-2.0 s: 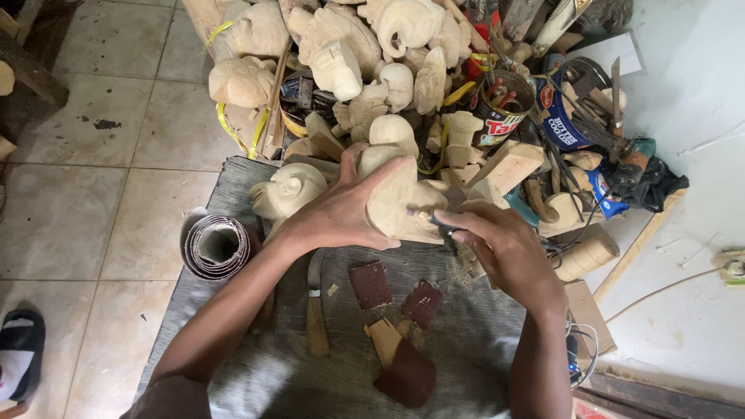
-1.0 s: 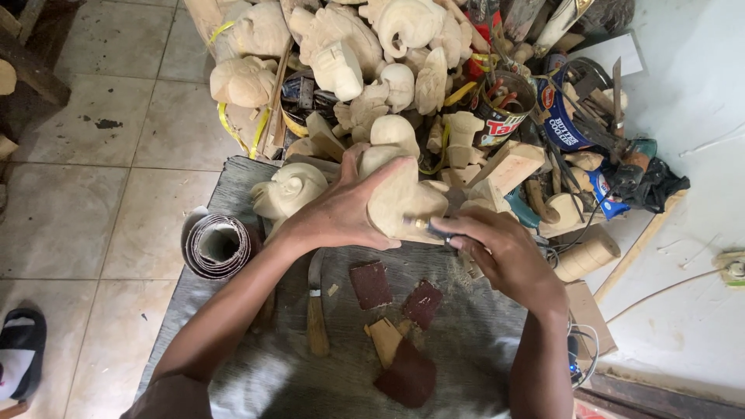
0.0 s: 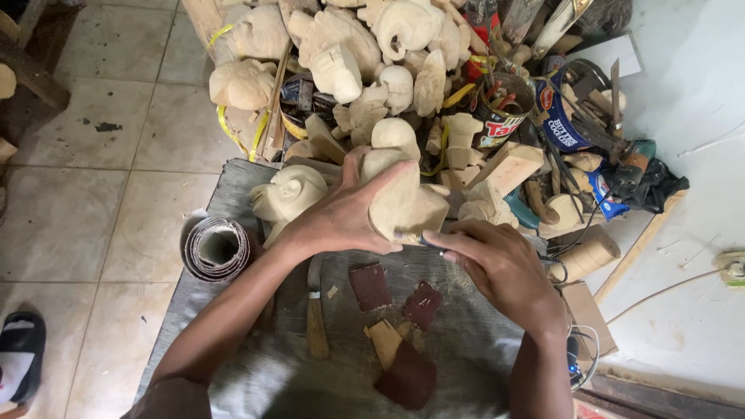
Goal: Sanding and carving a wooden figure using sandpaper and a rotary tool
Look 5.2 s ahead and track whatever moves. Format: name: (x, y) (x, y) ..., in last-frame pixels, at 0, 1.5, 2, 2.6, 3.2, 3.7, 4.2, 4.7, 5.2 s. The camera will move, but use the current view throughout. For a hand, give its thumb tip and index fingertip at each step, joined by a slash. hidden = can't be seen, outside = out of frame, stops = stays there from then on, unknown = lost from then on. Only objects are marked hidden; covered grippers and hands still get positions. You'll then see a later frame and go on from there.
black rotary tool: (442, 246) (451, 243) (452, 237) (465, 218) (465, 217) (472, 206) (453, 225) stops
right hand: (449, 254)/(422, 235) (459, 252)/(432, 234) (453, 241)/(427, 223) (464, 220)/(444, 197) (462, 221)/(442, 200) (479, 206)/(464, 189) (453, 215)/(449, 186) (456, 216)/(444, 196) (455, 226)/(449, 197)

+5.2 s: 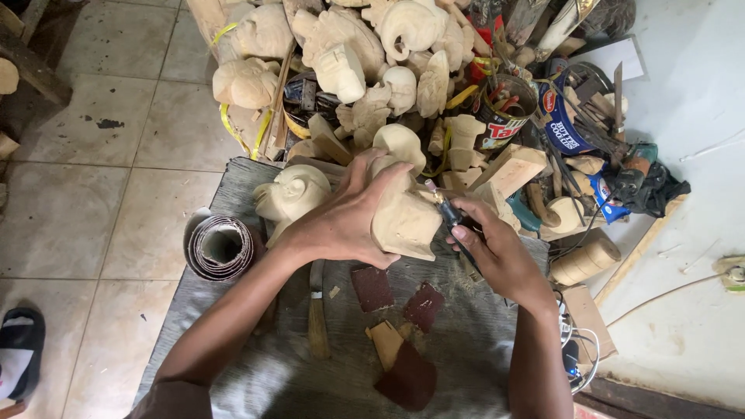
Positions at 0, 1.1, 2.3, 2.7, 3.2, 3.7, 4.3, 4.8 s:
black rotary tool: (455, 225) (459, 211) (472, 214) (471, 214) (470, 216) (471, 219) (459, 229) (466, 217)

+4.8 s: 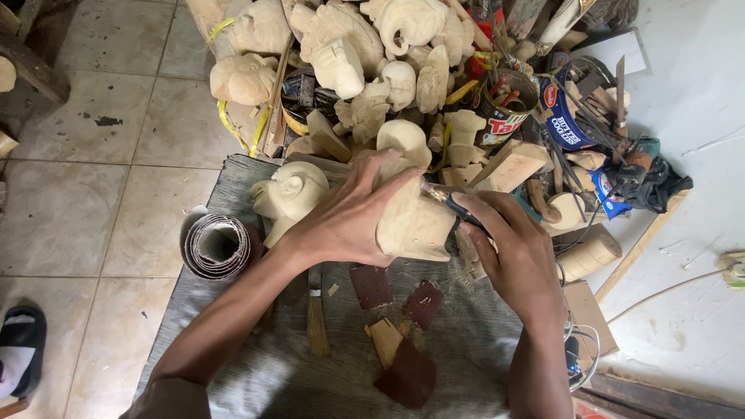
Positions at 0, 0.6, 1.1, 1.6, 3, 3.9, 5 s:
left hand: (388, 262)/(420, 167) (383, 250)/(422, 163) stops
right hand: (466, 224)/(456, 196) (470, 221)/(452, 193) (470, 222)/(449, 198) (477, 221)/(460, 199) (467, 231)/(450, 213) (468, 230)/(450, 216) (471, 224)/(453, 204)

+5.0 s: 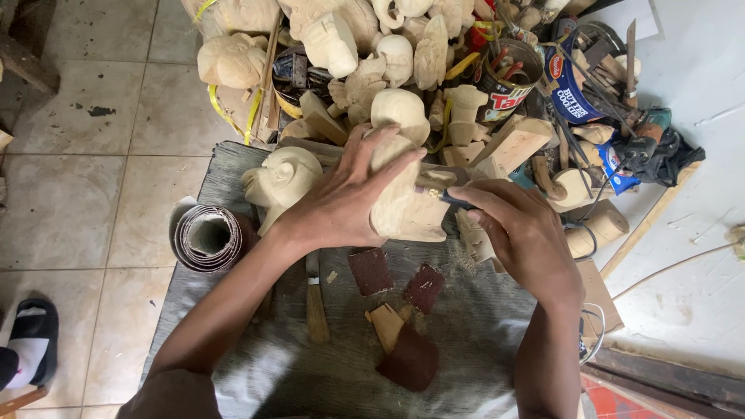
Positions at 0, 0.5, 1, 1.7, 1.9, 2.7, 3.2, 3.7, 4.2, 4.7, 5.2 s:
right hand: (469, 208)/(450, 187) (461, 221)/(442, 201) (460, 219)/(437, 199) (459, 229)/(434, 207) (459, 227)/(431, 208) (457, 230)/(434, 208) (464, 212)/(442, 185) (476, 208)/(456, 183) (474, 209)/(455, 187) (475, 208)/(454, 187) (471, 216)/(449, 192)

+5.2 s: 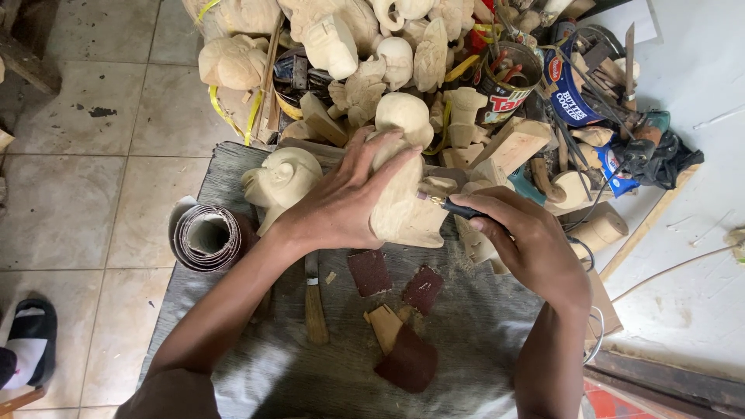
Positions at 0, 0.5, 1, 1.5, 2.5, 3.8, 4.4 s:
pale carved wooden figure: (405, 182) (402, 180) (403, 178) (411, 193) (401, 174) (396, 165) (399, 168)
black rotary tool: (469, 213) (482, 201) (462, 208) (465, 212) (461, 199) (456, 196) (456, 203)
left hand: (375, 241)/(415, 152) (372, 239)/(410, 148) (379, 240)/(411, 147) (398, 267)/(417, 155) (395, 243)/(409, 134) (377, 232)/(403, 132) (379, 230)/(407, 140)
right hand: (470, 216)/(448, 193) (482, 206)/(463, 175) (475, 194)/(460, 174) (472, 207)/(459, 181) (461, 207)/(452, 182) (459, 204)/(437, 176) (457, 214)/(435, 187)

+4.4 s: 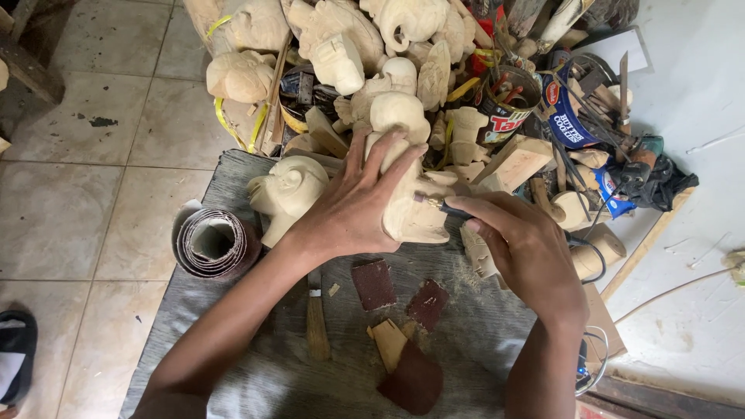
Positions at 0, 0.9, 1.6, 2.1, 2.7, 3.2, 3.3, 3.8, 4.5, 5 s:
pale carved wooden figure: (410, 177) (411, 177) (409, 177) (399, 165) (398, 169) (398, 170) (398, 171) (404, 177) stops
black rotary tool: (468, 213) (468, 211) (470, 206) (481, 193) (465, 204) (467, 207) (466, 209) (474, 212) (472, 231) (493, 201)
left hand: (387, 240)/(418, 150) (385, 239)/(420, 150) (385, 238)/(419, 148) (382, 233)/(405, 135) (381, 232)/(407, 139) (381, 235)/(408, 135) (382, 233)/(407, 135) (378, 235)/(416, 143) stops
right hand: (469, 224)/(447, 197) (471, 222)/(447, 196) (474, 214)/(451, 184) (486, 208)/(481, 186) (461, 227)/(461, 182) (473, 226)/(459, 187) (472, 229)/(458, 187) (481, 237)/(471, 193) (476, 253)/(460, 215) (490, 221)/(487, 172)

